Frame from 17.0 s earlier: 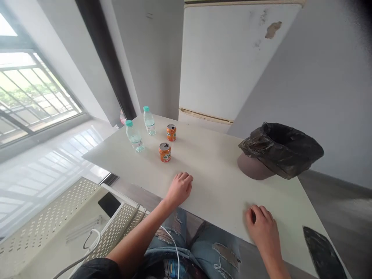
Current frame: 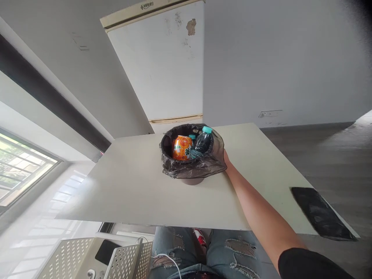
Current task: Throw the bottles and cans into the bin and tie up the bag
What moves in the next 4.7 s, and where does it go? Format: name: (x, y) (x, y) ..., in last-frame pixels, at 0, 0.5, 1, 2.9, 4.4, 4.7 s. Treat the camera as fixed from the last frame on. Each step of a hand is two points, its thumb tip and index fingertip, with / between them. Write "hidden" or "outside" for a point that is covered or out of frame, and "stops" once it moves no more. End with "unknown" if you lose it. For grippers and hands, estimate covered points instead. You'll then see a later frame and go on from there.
black plastic trash bag: hidden hidden (193, 153) (186, 137) (183, 122) (178, 129)

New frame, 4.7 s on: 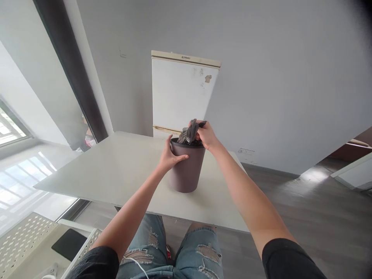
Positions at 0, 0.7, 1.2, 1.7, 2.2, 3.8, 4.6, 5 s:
small mauve waste bin: (187, 164) (187, 170) (188, 170) (187, 170) (186, 169) (180, 154) (171, 141) (171, 141)
black plastic trash bag: (189, 134) (194, 149) (190, 149) (191, 154) (190, 149) hidden (210, 169) (191, 170)
right hand: (188, 127)/(192, 131) (191, 136)/(192, 140) (202, 102)/(212, 114) (173, 138)/(181, 145) (185, 105)/(193, 115) unknown

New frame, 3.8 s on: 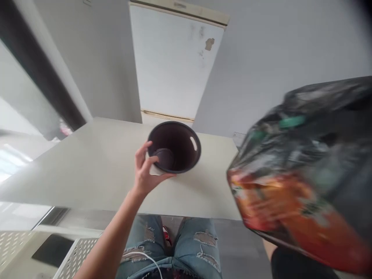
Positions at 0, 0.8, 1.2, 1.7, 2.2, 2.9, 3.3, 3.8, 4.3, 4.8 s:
small mauve waste bin: (173, 149) (160, 132) stops
black plastic trash bag: hidden (212, 164) (192, 167) (192, 204) (192, 186) (202, 188) (200, 181) (190, 185) (179, 195) (180, 191)
left hand: (173, 172)/(158, 162) (203, 161)/(199, 151) (162, 158)/(163, 155) (164, 205)/(170, 203) (164, 161)/(166, 158) (174, 169)/(175, 173) (156, 135)/(160, 146) (180, 150)/(183, 145) (188, 161)/(187, 160) (177, 161)/(185, 162)

